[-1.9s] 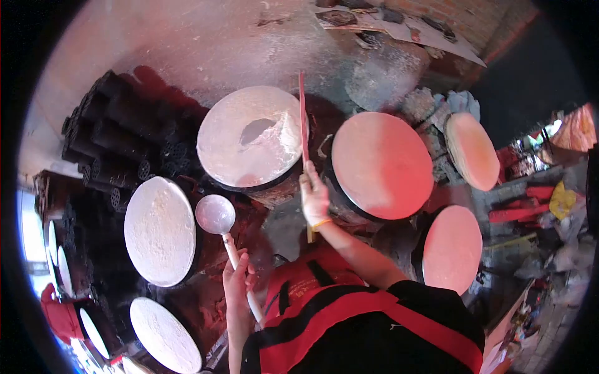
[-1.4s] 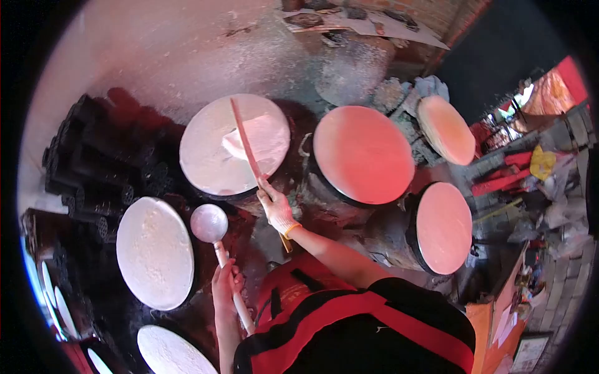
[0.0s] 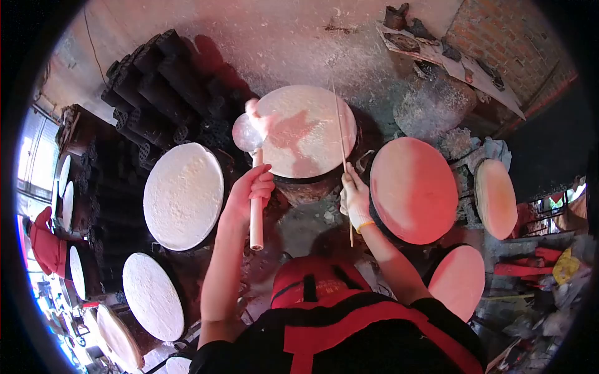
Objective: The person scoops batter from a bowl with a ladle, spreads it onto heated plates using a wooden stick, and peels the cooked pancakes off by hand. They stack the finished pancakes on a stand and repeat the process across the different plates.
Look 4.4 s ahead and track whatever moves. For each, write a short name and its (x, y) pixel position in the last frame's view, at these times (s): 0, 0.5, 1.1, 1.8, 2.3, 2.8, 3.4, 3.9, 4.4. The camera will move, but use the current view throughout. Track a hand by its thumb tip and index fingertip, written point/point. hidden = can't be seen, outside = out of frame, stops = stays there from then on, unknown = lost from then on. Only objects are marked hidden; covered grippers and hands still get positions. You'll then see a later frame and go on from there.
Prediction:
metal ladle with pale handle: (256, 168) (255, 250) (252, 302) (252, 305) (229, 312) (188, 322) (163, 321) outside outside
long flat wooden stick: (343, 161) (335, 194) (252, 313) (253, 319) (223, 327) (160, 249) (115, 158) (76, 290) (93, 323)
thin round pancake: (183, 196) (183, 196) (183, 196) (183, 196) (183, 196) (183, 196) (162, 179) (109, 274) (105, 351)
left hand: (263, 164)/(262, 171) (274, 256)/(278, 257) (258, 302)/(261, 301) (257, 306)/(258, 304) (232, 313)/(240, 315) (193, 325)/(193, 319) (167, 327)/(165, 319) outside outside
right hand: (336, 184)/(336, 174) (342, 225)/(344, 209) (291, 229)/(291, 225) (287, 199)/(291, 196) (247, 314)/(231, 307) (171, 246)/(162, 234) (135, 185)/(139, 183) (82, 299)/(84, 297) (96, 329)/(98, 331)

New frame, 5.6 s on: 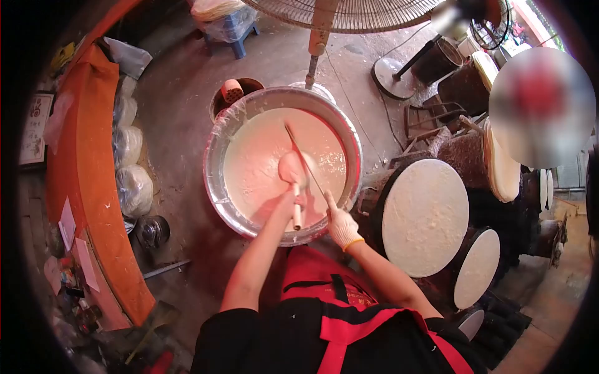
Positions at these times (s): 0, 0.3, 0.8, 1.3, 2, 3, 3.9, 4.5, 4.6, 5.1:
metal ladle with pale handle: (295, 185) (308, 177) (250, 362) (427, 335) (467, 371) (475, 340) (463, 331) (448, 340) (447, 343) (444, 351)
long flat wooden stick: (314, 178) (332, 206) (449, 222) (448, 307) outside (444, 368) (464, 349) (460, 358) stops
left hand: (295, 186)/(299, 186) (311, 181)/(315, 183) (296, 372)/(303, 303) (425, 335)/(419, 343) (465, 371)/(469, 368) (466, 345)/(464, 345) (452, 341)/(449, 341) (439, 348)/(436, 349) (437, 351)/(434, 351) (432, 361)/(432, 356)
right hand: (333, 216)/(331, 194) (355, 262)/(357, 237) (424, 283)/(449, 276) (413, 342)/(429, 337) outside (442, 366)/(442, 366) (461, 351)/(461, 349) (454, 366)/(455, 360) (451, 371)/(452, 365) (454, 366)/(456, 361)

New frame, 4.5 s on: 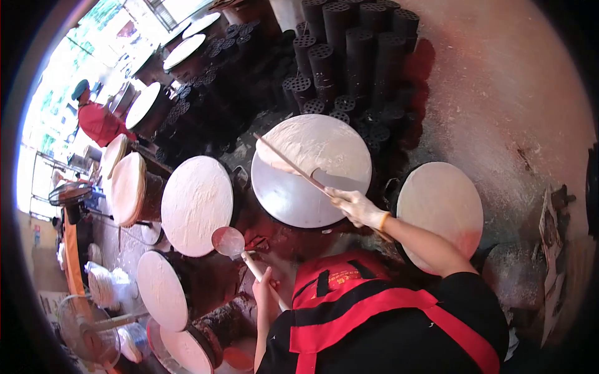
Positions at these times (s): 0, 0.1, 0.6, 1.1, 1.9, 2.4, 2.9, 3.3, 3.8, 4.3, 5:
metal ladle with pale handle: (247, 261) (250, 265) (255, 275) (253, 256) (197, 302) (206, 295) (236, 286) (271, 279) (275, 269) (277, 260) (251, 268)
long flat wooden stick: (320, 187) (330, 189) (348, 166) (343, 197) (256, 192) (261, 224) (300, 236) (339, 197) (336, 222) (341, 222) (343, 249)
left hand: (268, 268)/(268, 274) (272, 272)/(272, 276) (282, 285)/(279, 281) (272, 277)/(270, 268) (214, 318)/(213, 311) (222, 314)/(223, 307) (249, 303)/(250, 299) (280, 293)/(278, 293) (277, 278)/(281, 280) (280, 267)/(283, 268) (249, 270)/(255, 274)
right hand: (337, 199)/(331, 191) (355, 196)/(347, 191) (361, 174)/(351, 170) (364, 220)/(356, 212) (251, 201)/(252, 201) (259, 233)/(260, 228) (300, 252)/(302, 241) (341, 219)/(343, 203) (341, 240)/(344, 229) (351, 239)/(352, 226) (336, 272)/(342, 258)

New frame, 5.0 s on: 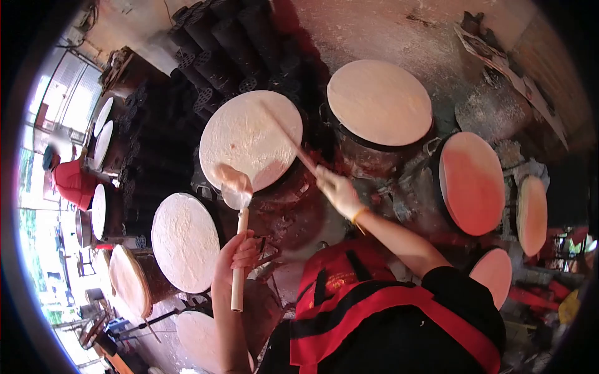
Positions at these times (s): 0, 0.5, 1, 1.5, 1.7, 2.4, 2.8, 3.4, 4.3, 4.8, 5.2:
metal ladle with pale handle: (241, 229) (274, 255) (425, 240) (510, 205) (518, 194) (501, 192) (511, 166) (411, 172) (352, 257) (348, 288) (387, 274)
long flat wooden stick: (309, 164) (319, 232) (454, 166) (572, 246) (551, 255) (527, 235) (497, 218) (483, 197) (492, 202) (494, 209) (491, 225)
thin round pancake: (473, 183) (473, 183) (473, 183) (548, 213) (531, 216) stops
left hand: (241, 233)/(248, 232) (271, 265)/(279, 269) (413, 251)/(425, 252) (505, 209)/(510, 214) (515, 196)/(518, 202) (497, 198)/(497, 196) (498, 169)/(500, 169) (409, 180)/(405, 183) (360, 266)/(361, 260) (359, 294)/(357, 290) (390, 286)/(391, 279)
right hand: (318, 187)/(316, 175) (348, 254)/(346, 235) (463, 186)/(467, 176) (574, 236)/(570, 238) (546, 251)/(543, 252) (522, 251)/(516, 246) (474, 242)/(480, 238) (479, 204)/(484, 202) (492, 217)/(488, 211) (501, 230)/(496, 227) (502, 247)/(495, 240)

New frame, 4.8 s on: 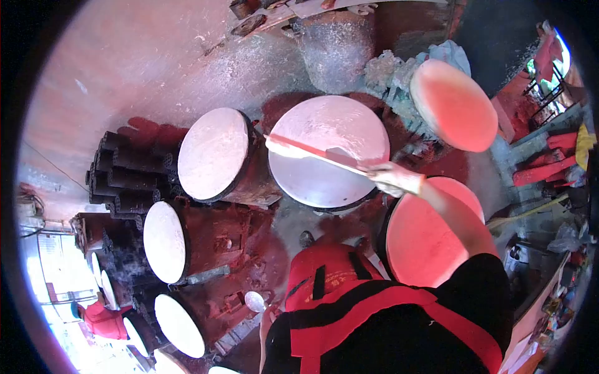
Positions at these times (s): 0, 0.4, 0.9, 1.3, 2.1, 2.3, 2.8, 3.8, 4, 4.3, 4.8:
metal ladle with pale handle: (263, 309) (258, 293) (238, 262) (205, 287) (233, 274) (252, 270) (269, 262) (264, 218) (285, 203) (249, 208) (238, 270)
long flat wooden stick: (342, 164) (349, 183) (335, 236) (260, 159) (321, 230) (314, 228) (346, 197) (318, 221) (328, 226) (328, 232) (304, 254)
left hand: (275, 311)/(276, 307) (267, 301)/(270, 294) (242, 269)/(244, 271) (216, 295)/(217, 294) (243, 284)/(246, 281) (260, 280)/(263, 277) (280, 275)/(283, 274) (269, 228)/(267, 231) (290, 209)/(288, 211) (250, 213)/(256, 216) (241, 273)/(237, 276)
right hand: (371, 177)/(365, 177) (387, 194)/(378, 189) (344, 261)/(341, 248) (257, 171)/(258, 167) (320, 246)/(326, 232) (325, 245)/(328, 231) (348, 211)/(350, 200) (327, 255)/(336, 242) (320, 250)/(328, 239) (323, 246)/(328, 234) (308, 280)/(314, 267)

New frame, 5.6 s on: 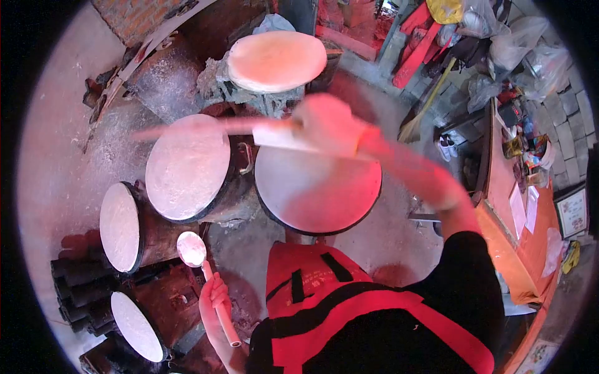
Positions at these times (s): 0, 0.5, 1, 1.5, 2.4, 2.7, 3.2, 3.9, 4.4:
metal ladle with pale handle: (206, 276) (167, 195) (168, 215) outside outside outside outside (399, 255) (368, 161)
long flat wooden stick: (253, 126) (331, 12) (312, 85) (234, 352) outside outside outside (403, 220) (403, 158)
thin round pancake: (314, 145) (272, 37) (275, 59) stops
left hand: (208, 280)/(213, 274) (170, 206)/(173, 201) (171, 229)/(172, 229) outside outside outside outside (409, 261)/(400, 259) (373, 164)/(366, 165)
right hand: (294, 133)/(302, 128) (317, 25)/(320, 33) (310, 73)/(305, 79) (280, 332)/(275, 334) outside outside outside (442, 204)/(436, 197) (422, 181)/(415, 168)

